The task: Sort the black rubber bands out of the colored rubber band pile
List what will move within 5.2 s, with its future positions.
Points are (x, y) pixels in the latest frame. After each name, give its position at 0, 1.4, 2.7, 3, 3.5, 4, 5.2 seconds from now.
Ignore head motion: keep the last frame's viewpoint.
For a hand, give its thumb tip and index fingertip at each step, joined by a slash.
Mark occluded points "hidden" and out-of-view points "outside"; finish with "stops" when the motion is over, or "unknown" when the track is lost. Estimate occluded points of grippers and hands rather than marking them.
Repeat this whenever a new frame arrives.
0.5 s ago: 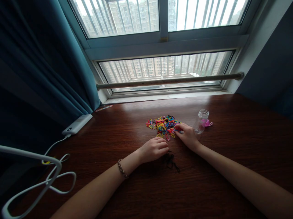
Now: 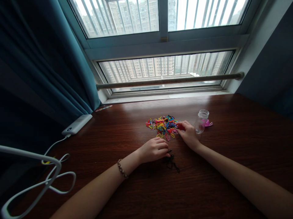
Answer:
black rubber band: hidden hidden (154, 123) (170, 141) (171, 151) (173, 157) hidden
left hand: (169, 156)/(167, 154) (154, 124)/(154, 123) (155, 124)/(156, 124) (168, 142)/(170, 142) (170, 151)/(171, 151) (171, 157)/(173, 158) (155, 127)/(156, 128)
right hand: (177, 129)/(175, 125) (171, 133)/(171, 135) (178, 127)/(176, 130) (176, 129)/(173, 129) (180, 126)/(176, 124) (177, 132)/(174, 130) (178, 127)/(175, 127)

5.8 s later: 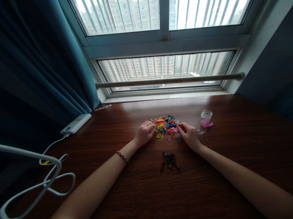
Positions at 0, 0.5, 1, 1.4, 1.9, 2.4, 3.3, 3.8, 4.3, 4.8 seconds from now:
black rubber band: hidden (174, 128) (167, 141) hidden hidden hidden hidden hidden hidden hidden
black rubber band: hidden hidden hidden hidden hidden (152, 126) (155, 126) (164, 144) (168, 151) (168, 151)
left hand: (156, 128)/(156, 129) (156, 128)/(158, 126) (159, 131)/(162, 123) (158, 131)/(161, 122) (154, 127)/(155, 128) (152, 126)/(153, 127) (155, 127)/(156, 127) (162, 144)/(162, 145) (153, 125)/(154, 124) (158, 129)/(158, 126)
right hand: (178, 127)/(177, 127) (176, 129)/(175, 129) (168, 140)/(170, 144) (177, 128)/(176, 134) (176, 129)/(176, 135) (177, 129)/(176, 135) (175, 129)/(175, 131) (170, 136)/(169, 140) (176, 128)/(174, 132) (179, 128)/(176, 127)

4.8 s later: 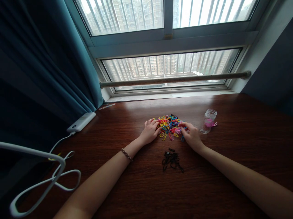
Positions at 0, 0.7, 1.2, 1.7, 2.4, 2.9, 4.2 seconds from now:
black rubber band: hidden (153, 122) (164, 134) (173, 151) hidden hidden hidden
left hand: (161, 128)/(161, 125) (153, 124)/(155, 124) (164, 136)/(165, 137) (173, 154)/(169, 153) (156, 125)/(158, 123) (158, 127)/(160, 124) (155, 124)/(157, 124)
right hand: (182, 127)/(179, 126) (174, 133)/(173, 126) (178, 129)/(177, 125) (181, 129)/(177, 127) (181, 127)/(179, 127) (181, 126)/(179, 126) (183, 127)/(182, 120)

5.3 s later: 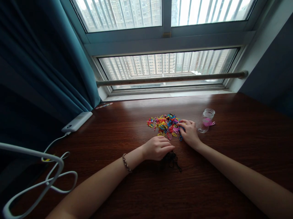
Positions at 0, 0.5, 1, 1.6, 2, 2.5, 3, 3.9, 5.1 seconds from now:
black rubber band: hidden hidden hidden hidden hidden hidden (178, 125) (169, 136) hidden
left hand: (169, 152)/(176, 151) (155, 124)/(157, 121) (155, 127)/(159, 122) (156, 127)/(161, 122) (152, 125)/(152, 121) (155, 126)/(157, 121) (157, 127)/(159, 125) (156, 127)/(159, 124) (153, 122)/(154, 119)
right hand: (182, 127)/(177, 125) (181, 126)/(176, 123) (181, 126)/(178, 126) (180, 126)/(178, 125) (181, 125)/(178, 123) (181, 126)/(178, 122) (180, 126)/(177, 126) (171, 136)/(170, 139) (169, 126)/(167, 125)

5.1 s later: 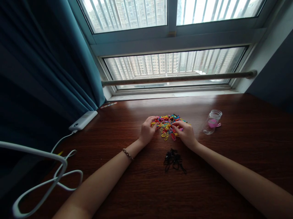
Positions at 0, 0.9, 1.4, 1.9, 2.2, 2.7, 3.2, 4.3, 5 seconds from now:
black rubber band: (172, 125) (171, 128) (168, 151) hidden hidden hidden hidden hidden hidden
black rubber band: hidden (154, 118) (156, 120) (167, 130) (180, 152) (177, 147) stops
left hand: (157, 122)/(159, 119) (155, 120)/(156, 117) (156, 122)/(157, 119) (164, 134)/(169, 130) (175, 155)/(182, 154) (171, 143)/(177, 139) (161, 128)/(162, 122) (161, 128)/(162, 124) (159, 125)/(161, 121)
right hand: (174, 126)/(172, 125) (172, 130)/(171, 128) (170, 151)/(169, 151) (180, 123)/(177, 122) (187, 124)/(184, 117) (187, 124)/(183, 119) (184, 121)/(181, 120) (182, 123)/(179, 122) (179, 122)/(177, 122)

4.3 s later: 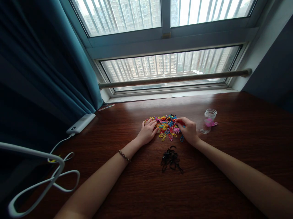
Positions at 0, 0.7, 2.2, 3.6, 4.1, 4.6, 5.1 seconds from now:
black rubber band: hidden (156, 123) (174, 157) hidden hidden hidden hidden
black rubber band: hidden hidden (169, 116) (170, 118) (169, 152) hidden hidden
left hand: (159, 129)/(159, 125) (156, 125)/(158, 122) (171, 159)/(176, 159) (156, 121)/(156, 120) (156, 122)/(155, 123) (155, 119)/(154, 118) (158, 120)/(156, 118)
right hand: (178, 123)/(175, 122) (174, 122)/(174, 123) (171, 119)/(168, 119) (169, 118)/(171, 119) (176, 152)/(168, 150) (167, 135)/(164, 134) (174, 118)/(173, 118)

